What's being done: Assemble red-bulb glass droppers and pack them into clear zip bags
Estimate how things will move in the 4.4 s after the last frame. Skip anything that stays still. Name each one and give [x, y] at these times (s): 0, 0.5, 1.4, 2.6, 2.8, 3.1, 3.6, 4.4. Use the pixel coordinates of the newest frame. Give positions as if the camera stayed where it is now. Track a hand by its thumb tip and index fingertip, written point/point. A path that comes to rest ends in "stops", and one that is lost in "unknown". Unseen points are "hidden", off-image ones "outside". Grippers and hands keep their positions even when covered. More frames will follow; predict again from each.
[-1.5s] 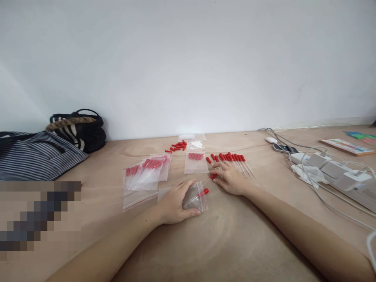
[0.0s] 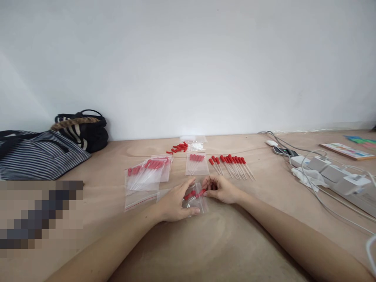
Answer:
red-bulb glass dropper: [220, 165] [220, 165] [219, 164] [218, 179] [215, 184] [206, 193] [200, 198] [202, 198]
left hand: [199, 213]/[196, 180] [198, 211]/[198, 180] [192, 213]/[193, 191] stops
right hand: [203, 197]/[203, 189] [195, 195]/[199, 188] [218, 171]/[221, 169] [215, 177]/[219, 177] [210, 183]/[218, 179] [208, 186]/[210, 182] [201, 186]/[204, 193] [208, 186]/[211, 191]

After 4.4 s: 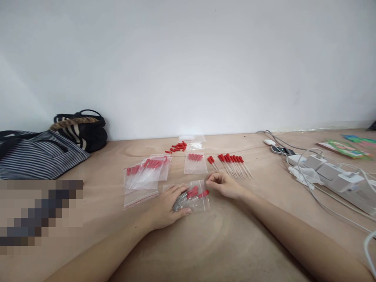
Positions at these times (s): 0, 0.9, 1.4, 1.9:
right hand: [206, 184]/[209, 190] [195, 193]/[202, 196] [214, 167]/[213, 167] [213, 160]/[215, 154]

